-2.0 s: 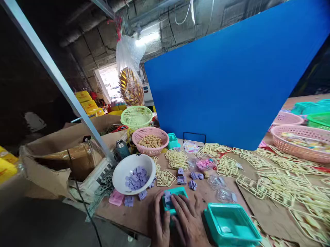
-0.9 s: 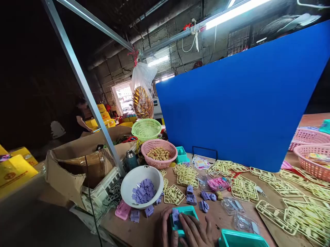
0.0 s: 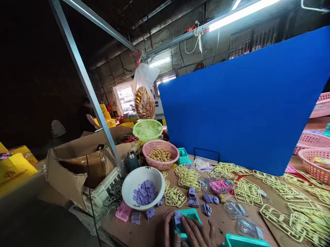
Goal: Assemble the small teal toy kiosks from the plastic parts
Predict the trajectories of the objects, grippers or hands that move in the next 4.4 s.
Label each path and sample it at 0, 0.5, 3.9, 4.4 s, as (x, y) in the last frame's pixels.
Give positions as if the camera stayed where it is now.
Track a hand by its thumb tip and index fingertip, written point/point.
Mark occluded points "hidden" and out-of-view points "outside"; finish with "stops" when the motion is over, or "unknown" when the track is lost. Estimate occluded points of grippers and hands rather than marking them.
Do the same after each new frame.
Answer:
left hand: (175, 232)/(172, 213) (174, 233)/(172, 213) (214, 192)/(199, 170) (174, 228)/(171, 210)
right hand: (185, 235)/(178, 219) (185, 235)/(178, 220) (182, 182)/(175, 169) (198, 234)/(193, 209)

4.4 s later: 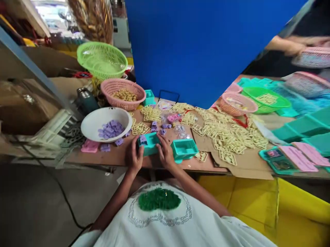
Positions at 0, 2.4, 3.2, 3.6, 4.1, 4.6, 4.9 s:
small tan plastic piece: hidden (139, 94) (144, 132) (155, 135) (152, 138) stops
clear plastic window piece: hidden hidden hidden hidden hidden (184, 126) (165, 129)
left hand: (141, 146)/(138, 137) (138, 151)/(134, 138) (144, 132)/(141, 131) (144, 133)/(139, 127) (147, 145)/(149, 139) (150, 142)/(153, 136) (163, 133)/(161, 129)
right hand: (157, 145)/(156, 133) (135, 90)/(134, 88) (148, 136)/(137, 133) (151, 138)/(152, 138) (166, 128)/(164, 124) (184, 125)/(183, 127) (168, 130)/(166, 131)

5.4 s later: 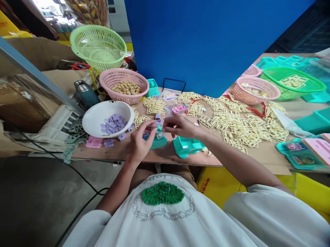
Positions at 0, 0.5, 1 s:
teal toy kiosk body with purple insert: (157, 140) (157, 135) (153, 133)
clear plastic window piece: (158, 126) (167, 133) (168, 133)
left hand: (155, 129)/(156, 124) (157, 142)/(159, 136) (162, 142)/(164, 131)

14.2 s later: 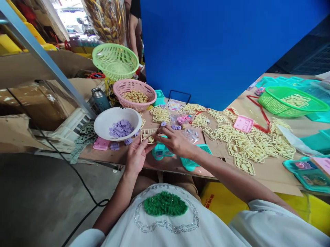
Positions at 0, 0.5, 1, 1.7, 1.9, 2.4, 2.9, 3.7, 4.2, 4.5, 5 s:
cream sprue of toy dishes: (150, 136) (133, 144) (123, 150) (144, 148) (148, 148) (152, 143) (155, 142) (148, 144) stops
thin cream parts sprue: hidden (144, 143) (141, 142) (148, 139) (154, 139) (162, 128) hidden hidden hidden hidden hidden
left hand: (146, 139)/(148, 133) (132, 148)/(131, 143) (118, 151)/(120, 150) (138, 143)/(141, 144) (143, 141)/(146, 141) (147, 138)/(149, 139) (152, 137)/(151, 139) (144, 137)/(143, 137) (142, 139)/(143, 139) (141, 139)/(141, 137) (140, 139)/(139, 137)
right hand: (162, 138)/(151, 137) (156, 133)/(156, 136) (145, 144)/(140, 139) (150, 143)/(148, 139) (153, 141)/(152, 137) (163, 127)/(160, 126) (157, 135)/(156, 139) (156, 107)/(160, 106) (154, 111)/(158, 106) (155, 114)/(156, 106) (158, 103)/(164, 105)

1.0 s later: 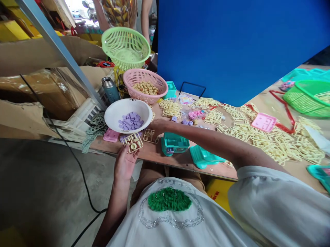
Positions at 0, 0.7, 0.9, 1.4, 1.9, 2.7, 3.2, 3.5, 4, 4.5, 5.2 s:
cream sprue of toy dishes: (133, 143) (156, 142) (160, 142) (164, 137) (169, 137) (159, 139) (159, 139) (157, 139) (157, 138) (159, 138) (162, 139)
thin cream parts sprue: (151, 136) (163, 134) (170, 134) (180, 122) hidden hidden hidden hidden hidden hidden hidden
left hand: (129, 143)/(130, 142) (150, 138)/(152, 138) (155, 135)/(157, 135) (161, 132)/(160, 134) (166, 131)/(163, 133) (157, 132)/(154, 131) (154, 133)/(153, 133) (153, 133)/(152, 131) (151, 133)/(149, 131) unknown
right hand: (154, 138)/(149, 132) (163, 138)/(160, 133) (166, 136)/(164, 132) (177, 122)/(173, 121) (171, 129)/(168, 134) (167, 100)/(171, 99) (164, 105)/(168, 99) (164, 107)/(166, 99) (169, 96)/(176, 98) (176, 102)/(182, 105) (213, 103)/(216, 103)

